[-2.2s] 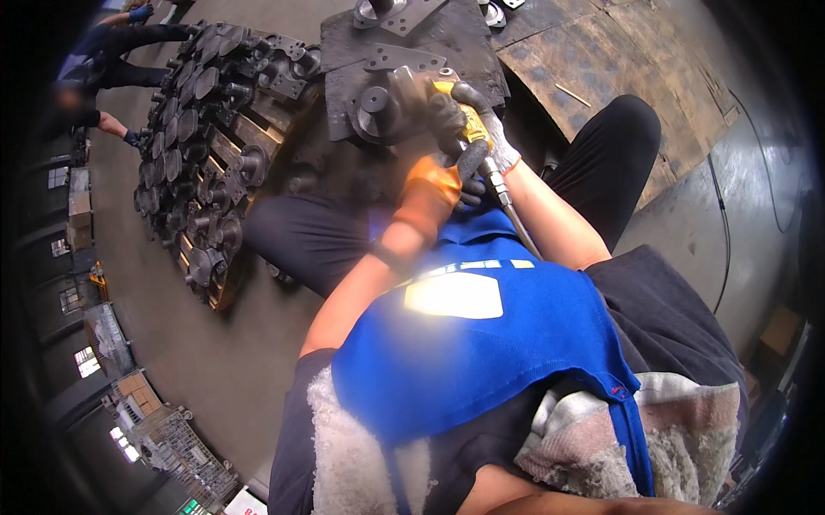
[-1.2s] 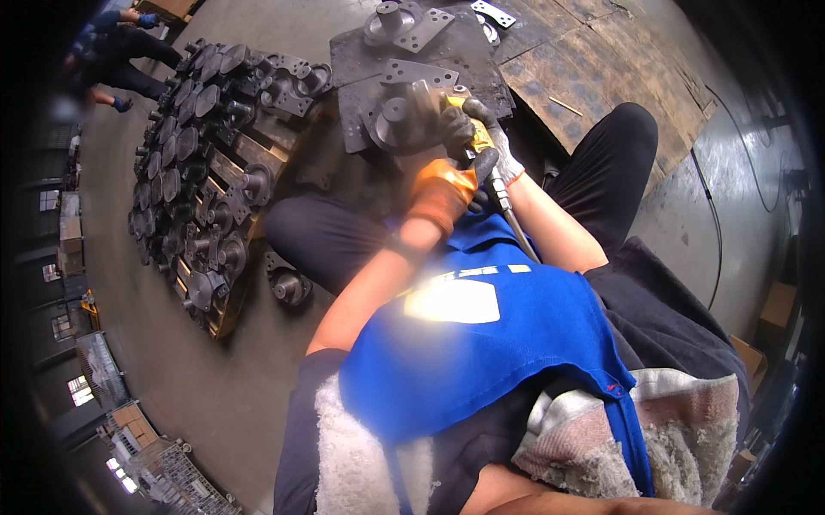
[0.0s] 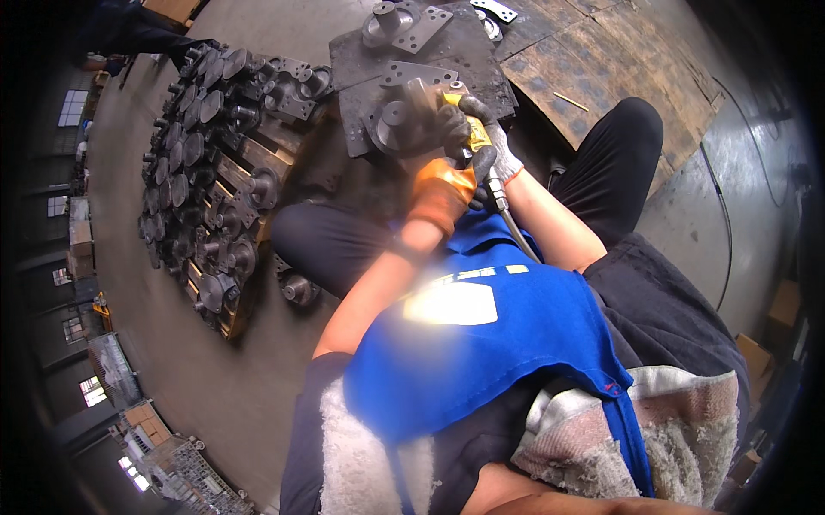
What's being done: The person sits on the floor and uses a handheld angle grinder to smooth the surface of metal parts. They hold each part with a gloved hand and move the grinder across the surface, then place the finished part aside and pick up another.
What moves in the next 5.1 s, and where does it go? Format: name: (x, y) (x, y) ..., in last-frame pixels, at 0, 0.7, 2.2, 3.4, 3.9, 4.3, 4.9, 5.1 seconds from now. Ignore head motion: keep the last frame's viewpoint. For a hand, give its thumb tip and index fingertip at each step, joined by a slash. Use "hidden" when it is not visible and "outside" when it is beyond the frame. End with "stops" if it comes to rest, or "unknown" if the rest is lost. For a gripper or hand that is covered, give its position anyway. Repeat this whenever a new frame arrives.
yellow pneumatic angle grinder: (467, 120) (533, 97) (537, 99) (526, 95) (508, 77) (469, 64) (453, 69) (451, 68)
left hand: (478, 164)/(458, 171) (482, 166)/(477, 172) (390, 124)/(356, 121) (484, 168)/(479, 162) (532, 106)/(554, 115) (529, 111)/(525, 78) (494, 115)/(488, 83) (493, 107)/(493, 88)
right hand: (470, 99)/(449, 102) (546, 77)/(504, 69) (550, 88)/(527, 80) (528, 72)/(498, 72) (498, 90)/(489, 93) (461, 79)/(457, 82) (440, 75)/(430, 88) (437, 76)/(430, 89)

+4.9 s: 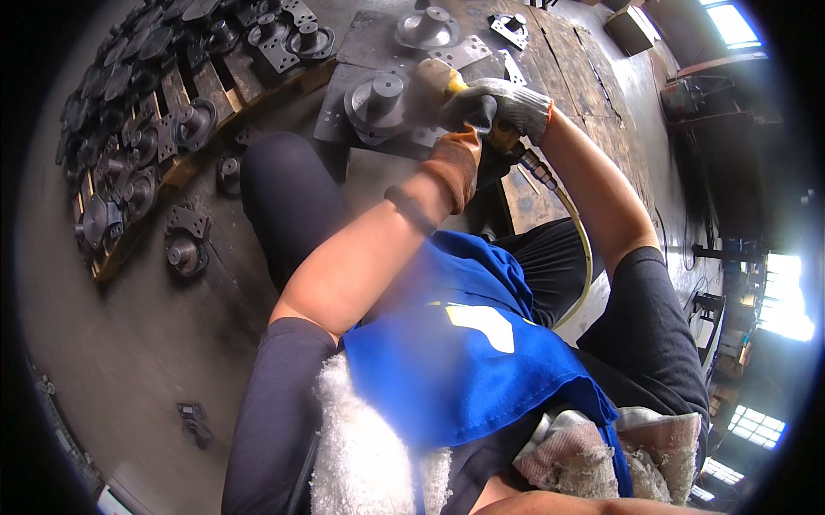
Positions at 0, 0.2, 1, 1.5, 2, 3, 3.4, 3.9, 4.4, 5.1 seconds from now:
yellow pneumatic angle grinder: (472, 106) (470, 104) (468, 105) (467, 101) (477, 102) (513, 136) (490, 141) (464, 126) (453, 121) (473, 114)
left hand: (476, 166)/(487, 134) (481, 159)/(489, 141) (461, 181)/(461, 131) (461, 181)/(457, 131) (485, 174)/(490, 144) (352, 130)/(359, 161) (354, 123)/(376, 145) (426, 189)/(427, 186) (440, 176)/(425, 182) (435, 175)/(416, 177)
right hand: (468, 107)/(444, 112) (464, 106)/(442, 113) (463, 120)/(438, 113) (460, 117)/(437, 109) (464, 128)/(444, 116) (528, 117)/(502, 111) (505, 122)/(482, 115) (481, 107)/(458, 101) (468, 104)/(448, 101) (496, 103)/(478, 99)

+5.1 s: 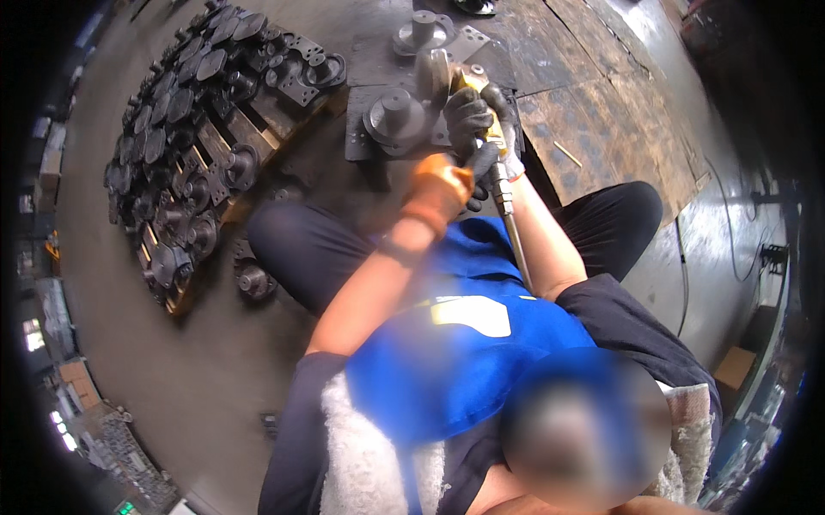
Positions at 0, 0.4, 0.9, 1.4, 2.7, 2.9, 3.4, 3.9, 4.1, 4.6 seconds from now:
yellow pneumatic angle grinder: (480, 106) (539, 128) (542, 141) hidden (511, 180) (485, 182) (467, 168) (473, 160) (474, 164) (489, 145)
left hand: (463, 171)/(447, 176) (383, 139)/(399, 155) (387, 141)/(396, 156) (391, 110)/(373, 95) (506, 204)/(525, 208) (497, 199)/(508, 190) (486, 183)/(494, 179) (486, 192)/(485, 181) (487, 191)/(490, 184) (479, 192)/(477, 177)
right hand: (494, 91)/(475, 92) (556, 115)/(533, 109) (558, 128)/(530, 107) unknown

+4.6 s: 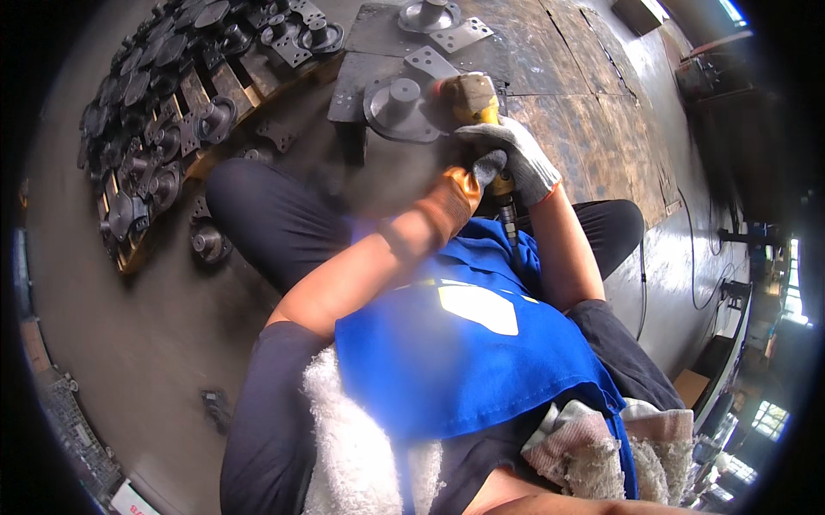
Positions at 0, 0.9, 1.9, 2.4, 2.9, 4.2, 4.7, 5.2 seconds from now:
yellow pneumatic angle grinder: (490, 135) (614, 135) (643, 183) hidden hidden (531, 90) (457, 62) (464, 66)
metal bracket with flange and pin: (410, 100) (410, 100) (402, 97) (373, 93) (389, 85) (381, 77) stops
left hand: (467, 184)/(468, 168) (468, 201)/(467, 179) (392, 107)/(363, 89) (349, 97)/(349, 58) (406, 135)/(379, 104) (491, 152)/(500, 130) (477, 62)/(480, 91) (484, 79)/(486, 102)
right hand: (470, 139)/(457, 138) (614, 132)/(600, 110) (643, 171)/(638, 155) unknown

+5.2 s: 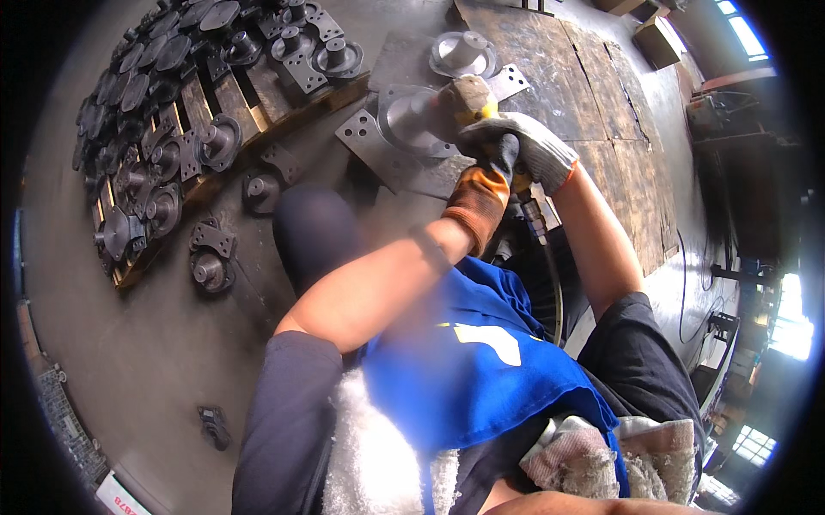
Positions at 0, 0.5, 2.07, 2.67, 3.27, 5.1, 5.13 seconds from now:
yellow pneumatic angle grinder: (492, 134) (512, 211) (526, 179) (616, 178) (625, 207) (463, 138) (470, 135)
metal bracket with flange and pin: (400, 131) (400, 131) (400, 131) (425, 115) (372, 138) (358, 147) (362, 144)
left hand: (514, 155)/(509, 171) (505, 251)/(523, 223) (416, 205)/(407, 156) (418, 136)/(419, 119) (351, 98)/(358, 97) (330, 91)/(319, 93) (335, 92)/(322, 94)
right hand: (482, 139)/(465, 138) (500, 220)/(488, 216) (519, 189)/(508, 178) (620, 163)/(605, 156) (637, 190)/(614, 174) (452, 132)/(453, 150) (452, 131)/(453, 148)

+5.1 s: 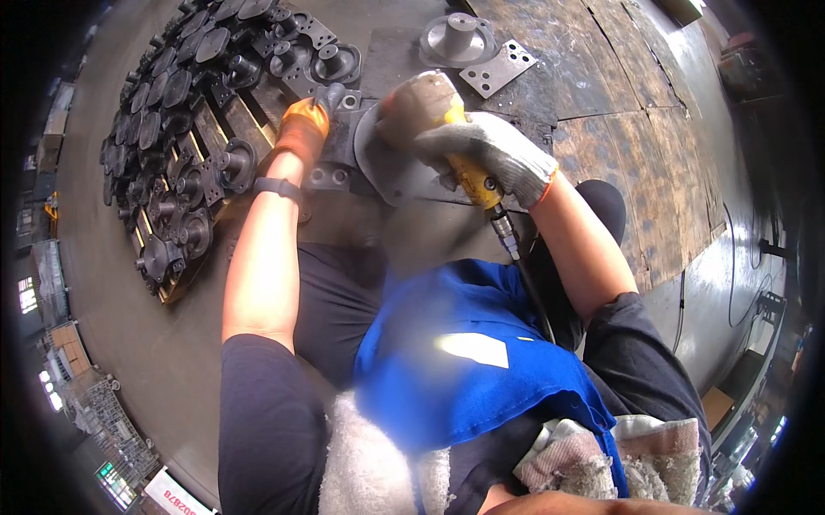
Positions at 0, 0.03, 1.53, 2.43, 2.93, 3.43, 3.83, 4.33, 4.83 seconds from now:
yellow pneumatic angle grinder: (454, 142) (461, 137) (477, 148) (457, 148) (521, 194) (664, 176) (687, 208) (675, 205) (607, 239)
metal bracket with flange and pin: (371, 149) (375, 146) (372, 140) (372, 145) (379, 144) (393, 152) (463, 104) (501, 140) (444, 182)
left hand: (332, 99)/(323, 101) (337, 99)/(326, 102) (319, 106)/(323, 100) (319, 110)/(316, 106) (323, 100)/(331, 106) (368, 120)/(373, 115) (439, 116)/(445, 60) (473, 140)/(474, 109) (392, 160)/(411, 158)
right hand: (439, 138)/(446, 154) (439, 136)/(447, 153) (452, 145)/(458, 156) (432, 160)/(440, 166) (502, 198)/(501, 197) (681, 157)/(653, 131) (710, 204)/(693, 164) (691, 190)/(668, 169) (601, 235)/(584, 237)

